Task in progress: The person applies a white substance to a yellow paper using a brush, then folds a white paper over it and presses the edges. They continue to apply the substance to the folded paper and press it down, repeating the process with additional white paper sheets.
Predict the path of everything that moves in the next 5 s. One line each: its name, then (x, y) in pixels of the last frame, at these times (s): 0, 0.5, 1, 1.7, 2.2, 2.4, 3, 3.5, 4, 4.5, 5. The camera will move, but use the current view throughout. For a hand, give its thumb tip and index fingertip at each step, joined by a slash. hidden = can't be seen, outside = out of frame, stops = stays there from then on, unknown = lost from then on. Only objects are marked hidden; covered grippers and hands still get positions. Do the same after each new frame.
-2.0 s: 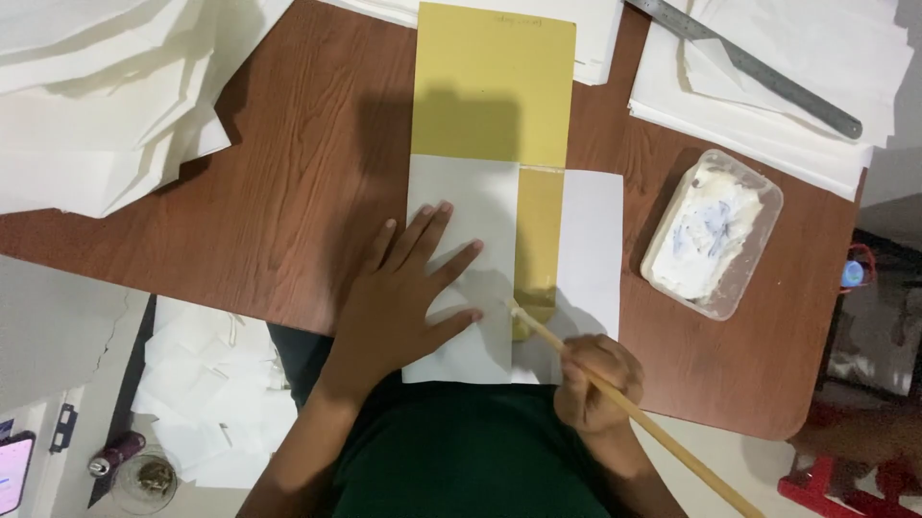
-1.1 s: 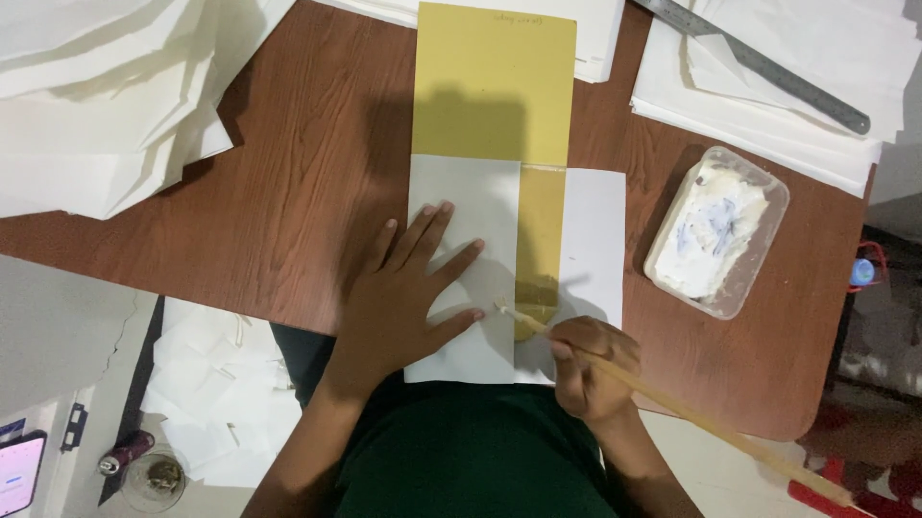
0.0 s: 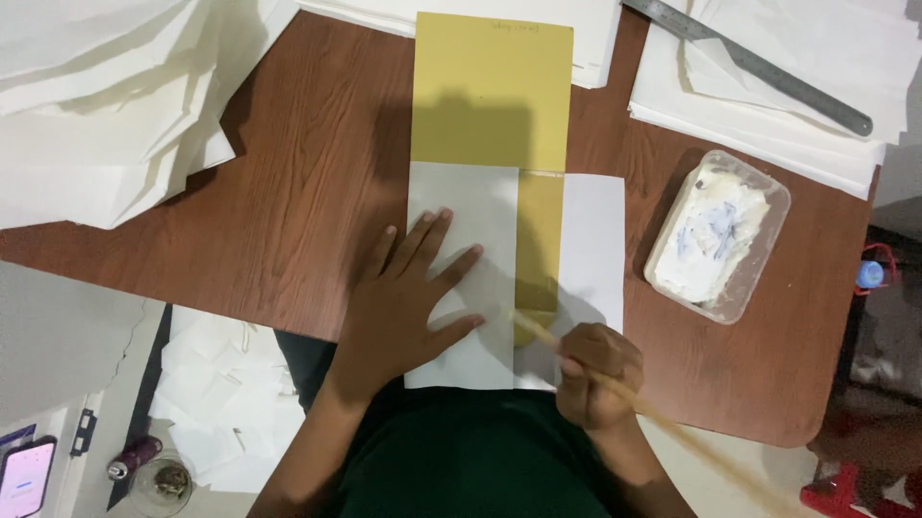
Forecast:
wooden-handled glue brush: (658, 419) (691, 429) (653, 444) (624, 492) (619, 478) (675, 486) (614, 449) (735, 404) (611, 484) (648, 494) (699, 475)
left hand: (483, 314)/(479, 247) (483, 328)/(480, 248) (468, 328)/(487, 276) (474, 332)/(486, 275) (476, 334)/(487, 279) (478, 335)/(487, 280) stops
right hand: (566, 357)/(564, 357) (565, 368)/(561, 365) (578, 375)/(565, 379) (527, 407)/(527, 408) (531, 394)/(529, 399) (568, 384)/(553, 396) (523, 385)/(528, 399) (617, 378)/(602, 393) (546, 430)/(548, 418) (545, 431)/(545, 423) (562, 418)/(553, 414)

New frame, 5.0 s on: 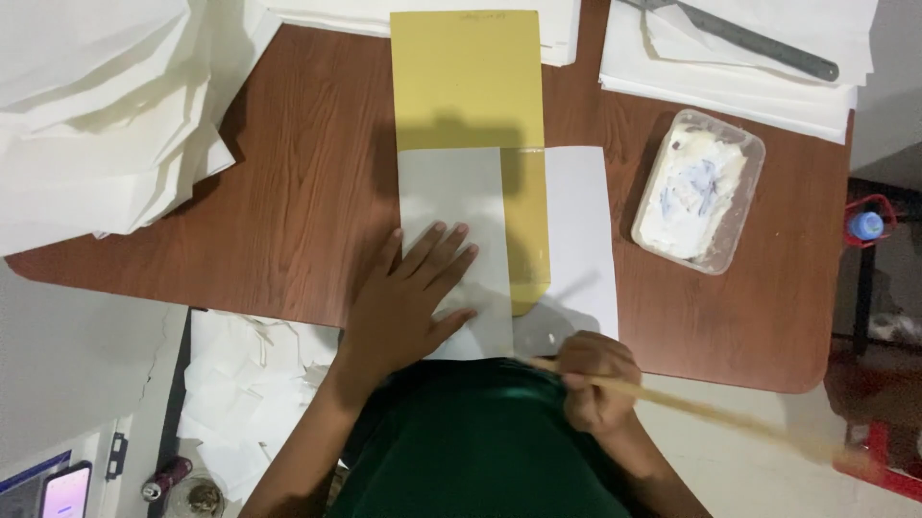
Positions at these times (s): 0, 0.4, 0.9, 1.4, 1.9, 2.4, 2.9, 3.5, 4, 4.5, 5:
wooden-handled glue brush: (694, 410) (629, 382) (635, 323) (647, 371) (724, 377) (716, 359) (691, 218) (724, 208) stops
left hand: (478, 312)/(478, 251) (478, 308)/(479, 249) (476, 308)/(479, 247) (478, 305)/(478, 245) (469, 318)/(474, 248) (606, 304)/(625, 311) (686, 151)/(704, 162) (726, 123)/(769, 125) (496, 201)/(513, 171) (465, 269)/(463, 193) (471, 256)/(466, 185)
right hand: (560, 372)/(554, 374) (527, 337)/(536, 365) (567, 344)/(556, 364) (557, 349)/(553, 363) (640, 345)/(634, 336) (652, 343)/(661, 338) (738, 323)/(742, 327) (724, 303)/(751, 321) (804, 344)/(789, 376) (584, 281)/(616, 236) (582, 263)/(603, 233)

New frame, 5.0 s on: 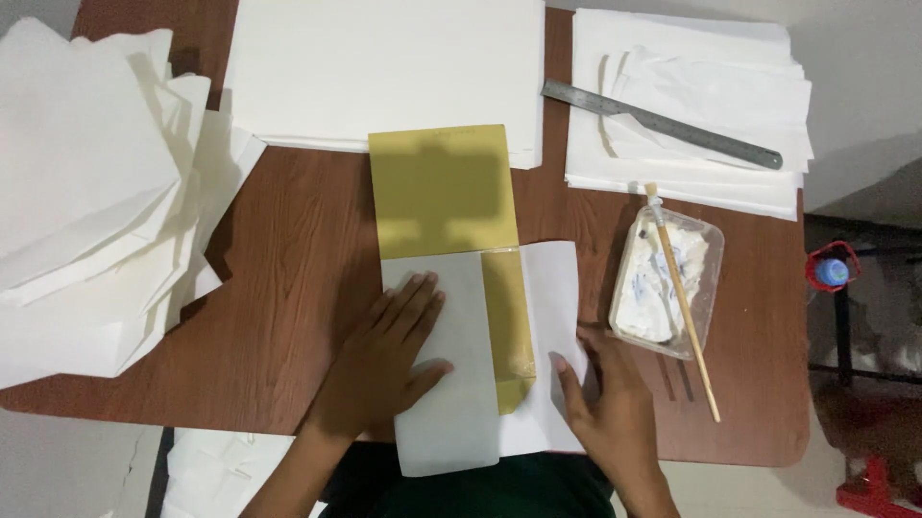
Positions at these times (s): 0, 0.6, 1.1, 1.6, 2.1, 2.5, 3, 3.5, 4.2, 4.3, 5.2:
left hand: (451, 362)/(441, 294) (452, 360)/(450, 296) (455, 359)/(449, 296) (454, 360)/(450, 296) (455, 358)/(449, 293) (458, 372)/(448, 291) (467, 404)/(452, 290) (469, 405)/(452, 290) (449, 276)/(467, 259) (446, 269)/(469, 255) (427, 286)/(432, 288)
right hand: (559, 365)/(577, 331) (518, 335)/(521, 337) (481, 324)/(488, 337) (478, 324)/(487, 335) (479, 326)/(487, 337) (471, 338)/(490, 339) (504, 457)/(513, 440) (506, 453)/(504, 453) (500, 392)/(494, 361) (485, 359)/(481, 309) (534, 486)/(514, 454)

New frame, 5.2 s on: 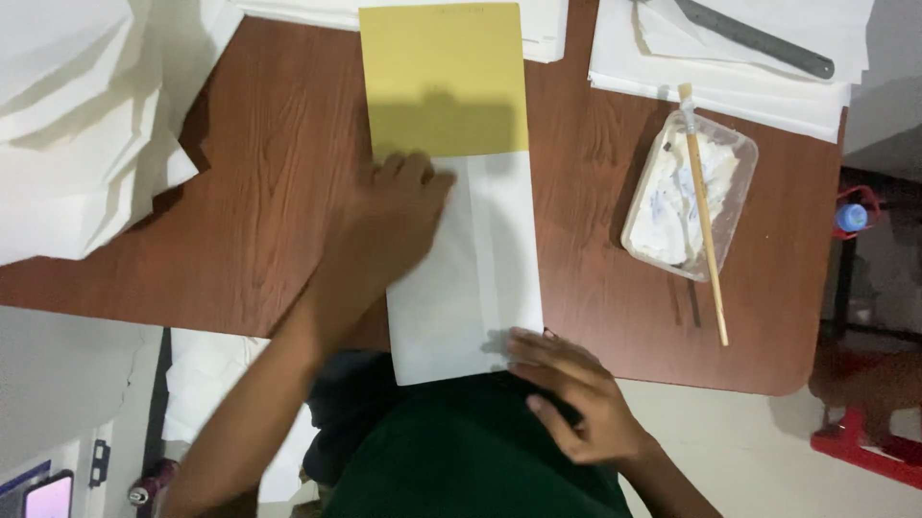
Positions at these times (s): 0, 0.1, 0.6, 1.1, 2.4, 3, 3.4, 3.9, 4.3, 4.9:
folded white paper sheet: (461, 266) (462, 267) (465, 269) (446, 261) (463, 262) (462, 254) (463, 250) (461, 245) (457, 240) (457, 236)
left hand: (427, 190)/(432, 193) (458, 282)/(457, 231) (457, 380)/(448, 349) (430, 373)/(450, 341) (451, 329)/(478, 294) (469, 288)/(478, 275) (472, 280)/(477, 267) (477, 261)/(470, 266) (457, 242)/(450, 252) (455, 240)/(451, 244)
right hand: (530, 398)/(512, 366) (544, 377)/(533, 359) (537, 347)/(535, 321) (558, 336)/(546, 323) (512, 288)/(520, 304) (497, 290)/(501, 280) (498, 286)/(502, 284) (499, 281)/(500, 273) (473, 257)/(485, 260) (470, 243)/(476, 254)

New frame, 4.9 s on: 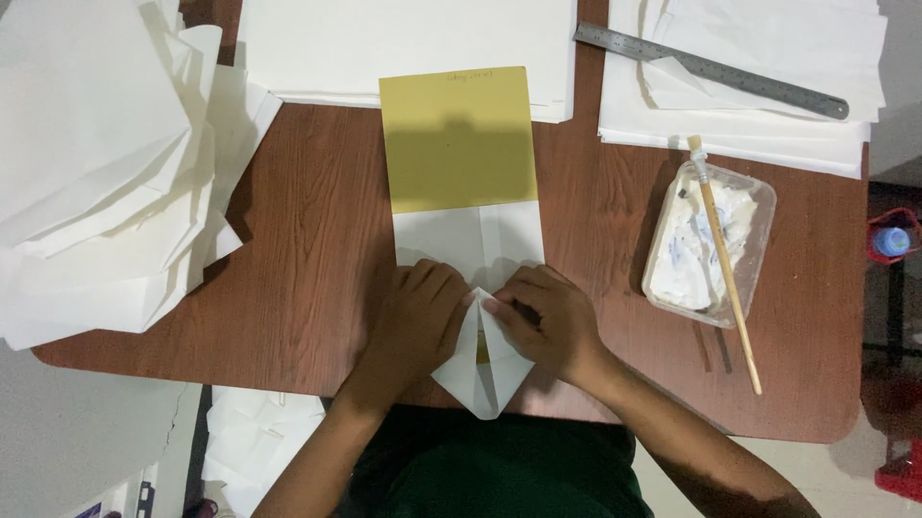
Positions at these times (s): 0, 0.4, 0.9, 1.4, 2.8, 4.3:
yellow card template: (458, 148) (459, 148) (457, 149) (457, 149) (454, 171) (453, 167)
folded white paper sheet: (475, 288) (477, 291) (474, 291) (473, 289) (486, 316) (483, 309)
left hand: (473, 295)/(470, 298) (469, 284)/(465, 285) (470, 308)/(472, 272) (492, 402)/(469, 276) (461, 339)/(450, 336) (450, 341)/(456, 343)
right hand: (487, 299)/(494, 307) (488, 292)/(494, 296) (493, 293)/(498, 284) (472, 371)/(461, 315) (527, 327)/(520, 309) (543, 321)/(521, 322)

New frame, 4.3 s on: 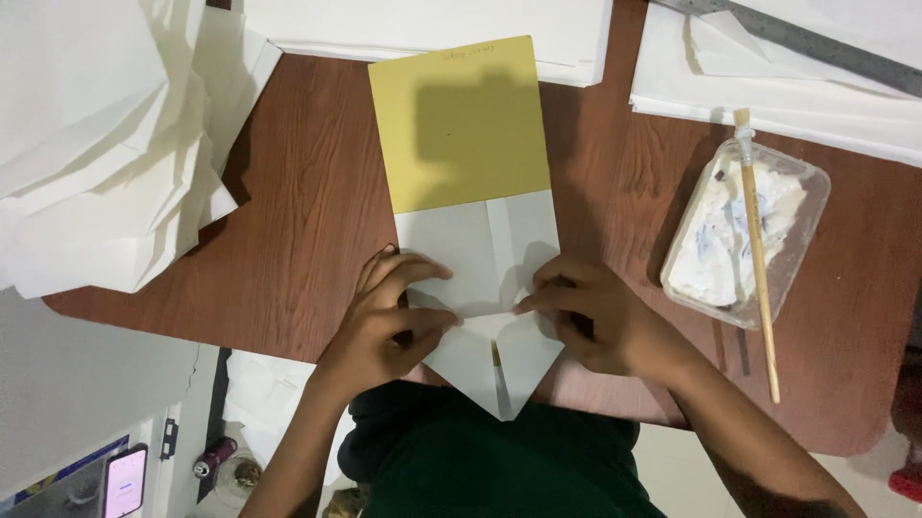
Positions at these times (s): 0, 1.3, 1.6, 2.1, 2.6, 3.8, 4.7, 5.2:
left hand: (449, 321)/(454, 324) (490, 407)/(492, 350) (485, 404)/(490, 351) (473, 368)/(478, 313) (469, 396)/(463, 351) (472, 398)/(469, 383) (474, 400)/(485, 395) (472, 382)/(469, 378)
right hand: (549, 309)/(525, 308) (501, 399)/(488, 334) (520, 417)/(504, 349) (509, 360)/(506, 301) (529, 407)/(532, 379) (526, 375)/(529, 376) (511, 422)/(502, 393) (513, 378)/(516, 367)

